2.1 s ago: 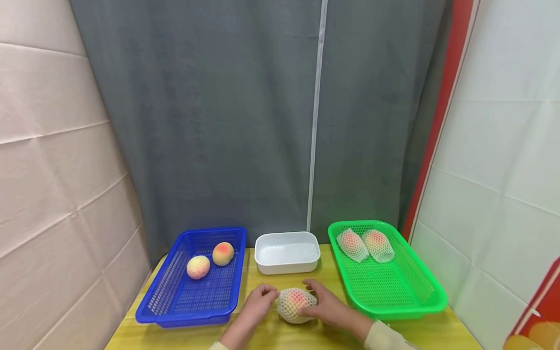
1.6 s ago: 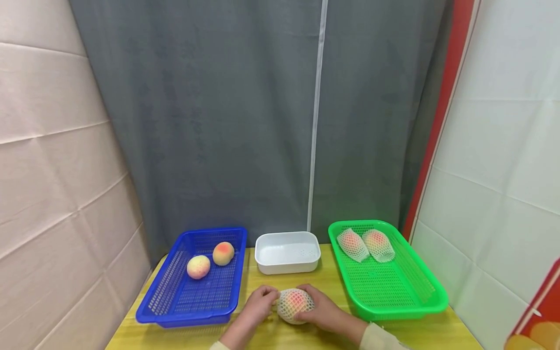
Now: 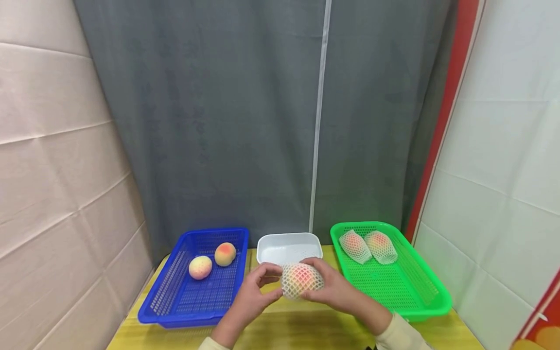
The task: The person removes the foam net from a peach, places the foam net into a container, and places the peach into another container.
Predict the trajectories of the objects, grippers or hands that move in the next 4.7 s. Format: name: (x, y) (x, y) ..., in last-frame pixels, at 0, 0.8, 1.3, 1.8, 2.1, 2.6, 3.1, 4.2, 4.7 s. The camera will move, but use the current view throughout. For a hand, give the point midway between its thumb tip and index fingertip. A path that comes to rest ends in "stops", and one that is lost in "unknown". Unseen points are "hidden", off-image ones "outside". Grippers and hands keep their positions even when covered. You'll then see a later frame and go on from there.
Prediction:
yellow-red peach: (301, 281) (297, 283) (295, 283) (286, 282) stops
white foam net: (302, 281) (299, 284) (298, 284) (298, 282) (298, 281) (300, 281) (302, 282) (301, 260) (297, 246)
right hand: (300, 282) (295, 287) (294, 287) (297, 285) (299, 285) (303, 286) (308, 287) (312, 261) (304, 248)

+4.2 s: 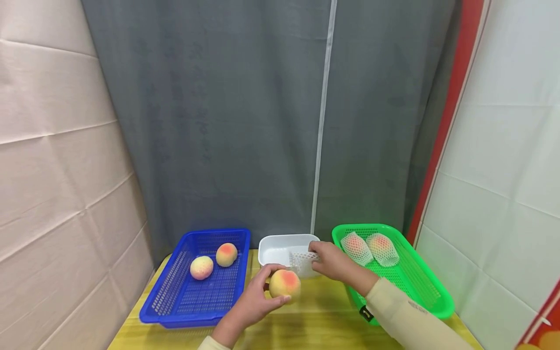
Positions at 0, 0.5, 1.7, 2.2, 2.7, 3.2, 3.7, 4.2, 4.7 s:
white foam net: (303, 262) (299, 247) (294, 235) (295, 248) (296, 252) (294, 253) (299, 251) stops
right hand: (314, 262) (306, 249) (301, 238) (302, 251) (300, 254) (300, 257) (301, 251) (303, 267) (306, 279)

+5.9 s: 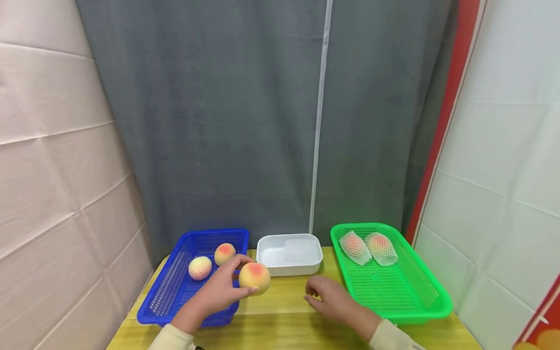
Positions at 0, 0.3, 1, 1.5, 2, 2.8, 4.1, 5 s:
yellow-red peach: (255, 278) (239, 267) (215, 251) (214, 245) (216, 247) (223, 265) (226, 270) (226, 270)
left hand: (254, 278) (239, 269) (215, 252) (213, 245) (215, 248) (220, 267) (225, 266) (287, 287)

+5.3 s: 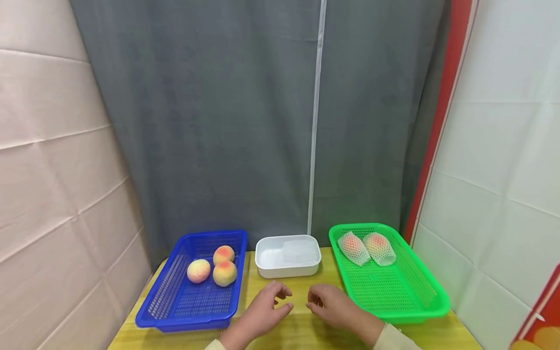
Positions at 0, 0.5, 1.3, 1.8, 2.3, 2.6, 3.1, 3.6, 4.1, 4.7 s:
left hand: (292, 303) (292, 303) (316, 297) (343, 293) (366, 300) (376, 303) (379, 303) (379, 305) (379, 308) (379, 310)
right hand: (308, 309) (309, 308) (334, 286) (355, 278) (361, 274) (364, 271) (365, 261) (356, 243) (350, 242) (349, 244)

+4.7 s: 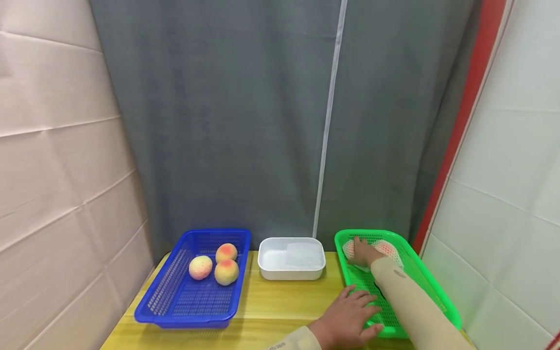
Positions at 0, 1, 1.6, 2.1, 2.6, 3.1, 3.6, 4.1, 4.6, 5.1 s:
pink-red peach: (356, 252) (359, 248) (360, 256) (346, 262) (324, 273) (303, 285) (298, 303) (295, 310) (295, 304) (298, 305)
white foam net: (355, 253) (359, 250) (359, 258) (344, 262) (322, 274) (301, 286) (296, 304) (293, 311) (293, 305) (300, 307)
left hand: (384, 321) (381, 326) (365, 306) (309, 289) (276, 280) (272, 282) (278, 292) stops
right hand: (354, 251) (356, 247) (355, 253) (340, 262) (318, 278) (299, 290) (292, 306) (288, 315) (287, 309) (303, 292)

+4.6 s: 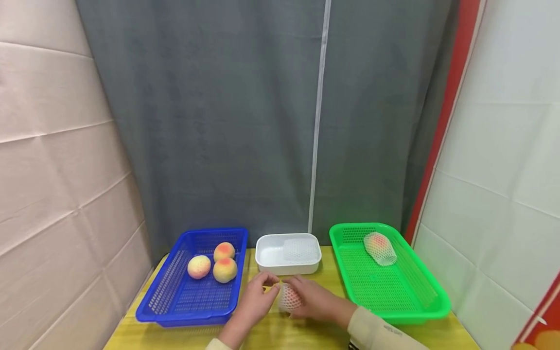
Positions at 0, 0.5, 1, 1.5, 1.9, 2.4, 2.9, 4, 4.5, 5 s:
pink-red peach: (293, 297) (296, 297) (296, 297) (295, 297) (295, 297) (298, 293) (303, 273) (297, 279) (291, 281) (282, 283)
white foam net: (291, 297) (297, 298) (297, 298) (295, 298) (294, 298) (297, 293) (302, 274) (297, 280) (293, 282) (292, 283)
left hand: (278, 287) (277, 286) (278, 287) (278, 289) (277, 290) (276, 287) (273, 282) (289, 283) (287, 286) (281, 286)
right hand: (286, 301) (300, 285) (305, 288) (296, 297) (295, 301) (296, 295) (301, 276) (296, 284) (291, 286) (299, 288)

